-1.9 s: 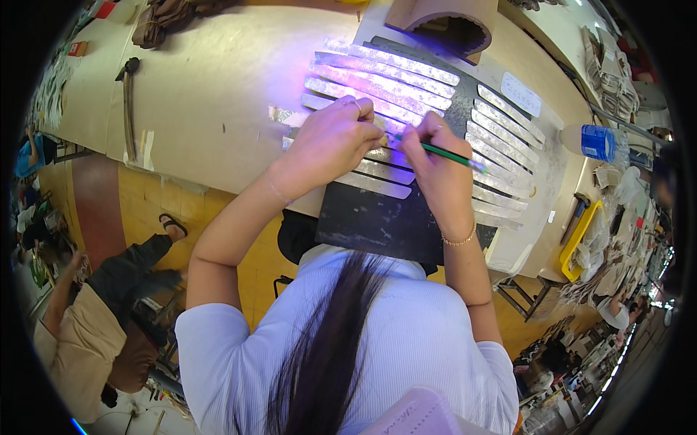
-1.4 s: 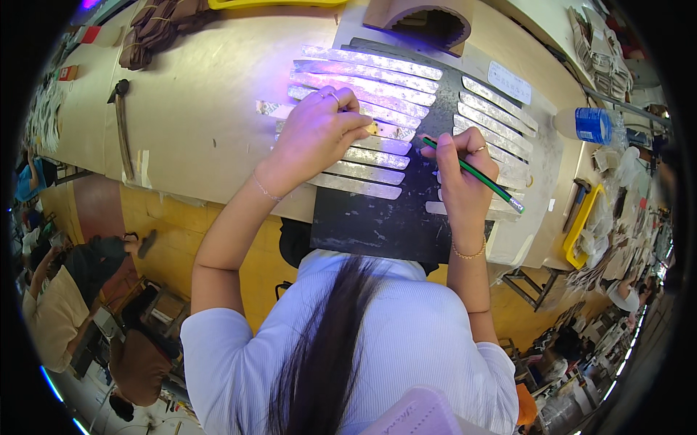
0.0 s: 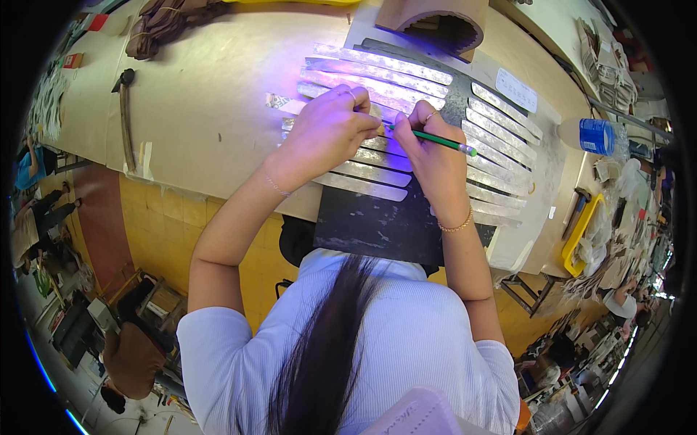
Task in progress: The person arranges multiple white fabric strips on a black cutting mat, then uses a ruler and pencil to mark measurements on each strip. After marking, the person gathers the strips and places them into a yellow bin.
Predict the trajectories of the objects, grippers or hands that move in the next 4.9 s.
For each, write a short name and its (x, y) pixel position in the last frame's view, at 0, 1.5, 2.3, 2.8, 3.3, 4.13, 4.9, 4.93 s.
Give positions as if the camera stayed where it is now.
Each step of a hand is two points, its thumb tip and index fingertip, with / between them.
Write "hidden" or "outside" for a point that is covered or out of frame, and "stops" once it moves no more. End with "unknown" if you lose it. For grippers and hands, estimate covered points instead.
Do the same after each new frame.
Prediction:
green pencil: (432, 138) (480, 158) (433, 166) (431, 171) (434, 172) (431, 173) (531, 127) (535, 123)
flat ruler strip with yellow marks: (377, 128) (382, 117) (373, 115) stops
left hand: (375, 133)/(376, 125) (379, 122)/(380, 110) (369, 119)/(369, 109) (365, 119)/(367, 108) stops
right hand: (395, 118)/(410, 130) (446, 121)/(450, 142) (405, 130)/(413, 122) (399, 139)/(410, 135) (404, 143)/(414, 139) (397, 141)/(408, 137) (502, 130)/(480, 142) (507, 132)/(484, 144)

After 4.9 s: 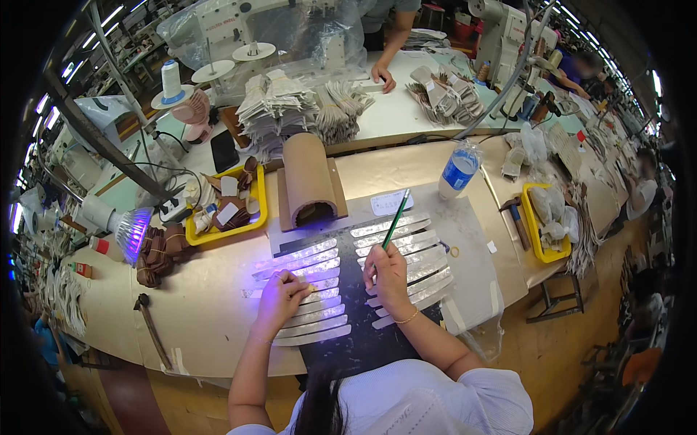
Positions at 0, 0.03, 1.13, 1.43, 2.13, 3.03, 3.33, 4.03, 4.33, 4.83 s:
green pencil: (394, 223) (394, 218) (412, 209) (412, 209) (418, 209) (398, 285) (393, 281) (340, 272) (329, 279) (367, 261)
right hand: (374, 244)/(371, 260) (377, 242)/(374, 260) (402, 235)/(385, 256) (401, 242)/(384, 259) (403, 239)/(386, 256) (364, 265)/(360, 258) (357, 266)/(356, 260) (317, 277)/(322, 277) (315, 281)/(318, 278) (332, 257)/(333, 260)

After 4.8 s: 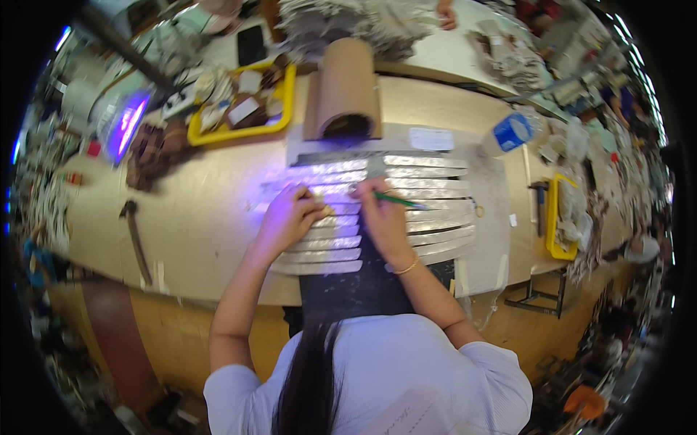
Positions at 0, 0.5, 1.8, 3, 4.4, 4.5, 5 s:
green pencil: (395, 200) (419, 197) (376, 199) (410, 186) (391, 192) (387, 191) (371, 193)
flat ruler strip with yellow marks: (327, 210) (333, 199) (334, 199) (334, 188) stops
left hand: (322, 217)/(317, 210) (328, 206)/(327, 195) (330, 204)/(329, 197) (331, 195)/(329, 185) (335, 197)/(333, 187) stops
right hand: (359, 186)/(358, 190) (390, 179)/(383, 180) (346, 193)/(351, 194) (380, 172)/(381, 175) (358, 182)/(362, 184) (354, 184)/(360, 186) (342, 187)/(350, 187)

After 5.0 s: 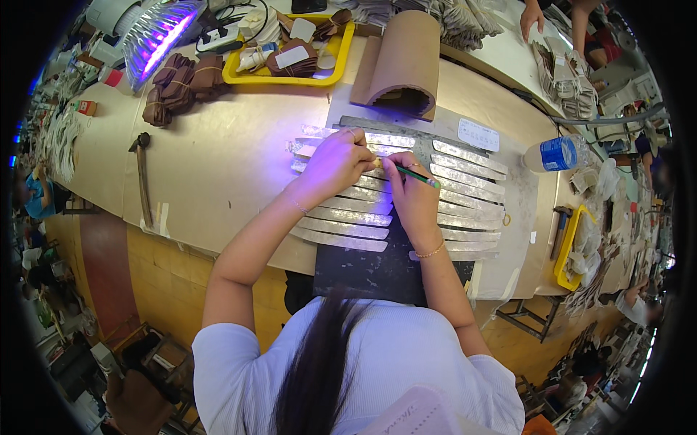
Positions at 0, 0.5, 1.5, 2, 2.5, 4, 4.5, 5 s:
green pencil: (412, 174) (417, 153) (453, 167) (415, 149) (424, 144) (433, 140) (411, 135) (411, 128)
flat ruler strip with yellow marks: (375, 162) (376, 160) (378, 151) (377, 151) (380, 150) (382, 140) (380, 139) (366, 137)
left hand: (373, 167)/(372, 159) (373, 167)/(371, 159) (373, 156)/(372, 147) (375, 154)/(373, 148) (375, 154)/(374, 147) (375, 146)/(375, 135) (377, 145)/(375, 137) (366, 142)/(365, 135)
right hand: (384, 160)/(391, 163) (390, 149)/(397, 157) (423, 148)/(421, 154) (388, 142)/(395, 148) (400, 136)/(404, 145) (402, 129)/(406, 136) (388, 130)/(396, 137) (387, 126)/(395, 130)

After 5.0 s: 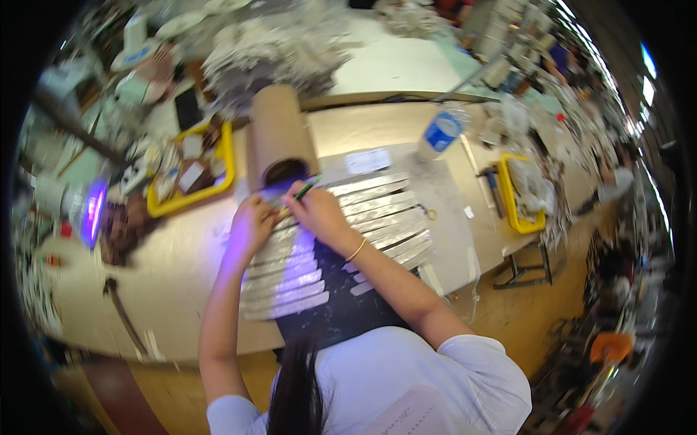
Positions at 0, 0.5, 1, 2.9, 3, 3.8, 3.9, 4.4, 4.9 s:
green pencil: (304, 190) (397, 212) (457, 230) (315, 177) (316, 174) hidden hidden hidden hidden
flat ruler strip with yellow marks: (277, 214) (206, 236) (190, 280) (305, 184) (305, 181) hidden hidden hidden hidden
left hand: (279, 219)/(275, 213) (204, 246)/(199, 241) (192, 277)/(186, 276) (327, 279)/(316, 251) (327, 279)/(314, 251) (321, 283)/(308, 259) (314, 287)/(302, 264) (299, 312)/(294, 306) (296, 303)/(294, 298)
right hand: (284, 199)/(292, 198) (371, 199)/(362, 199) (455, 222)/(450, 209) (315, 195)/(330, 203) (310, 187)/(325, 195) (287, 172)/(290, 172) (298, 189)/(295, 182) (387, 284)/(387, 274) (390, 280)/(389, 275)

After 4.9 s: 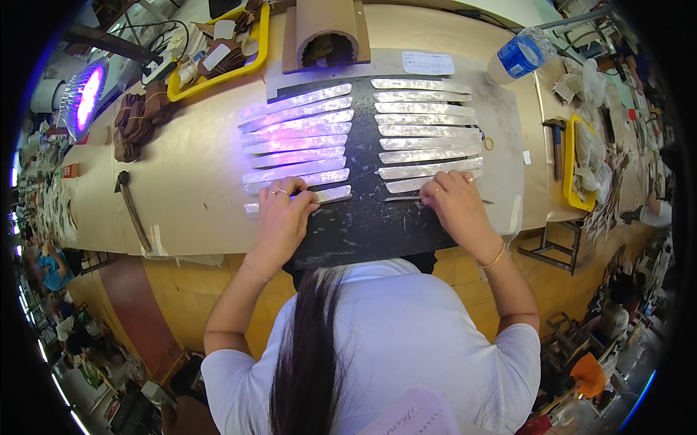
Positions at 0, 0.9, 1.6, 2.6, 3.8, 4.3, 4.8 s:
bunch of white fabric strips: (298, 150) (299, 153) (300, 150) (302, 131) (307, 127) (308, 120) (310, 118)
bunch of white fabric strips: (428, 139) (426, 135) (429, 137) (422, 116) (425, 112) (426, 106) (424, 104)
left hand: (314, 204)/(313, 198) (311, 192)/(306, 180) (310, 186)/(308, 176) (312, 154)/(310, 139) (320, 141)/(317, 126) (322, 131)/(319, 114) (323, 130)/(320, 108)
right hand: (426, 202)/(427, 196) (421, 189)/(420, 176) (417, 181)/(417, 169) (419, 142)/(421, 127) (414, 131)/(413, 117) (410, 124)/(408, 105) (409, 122)/(407, 102)

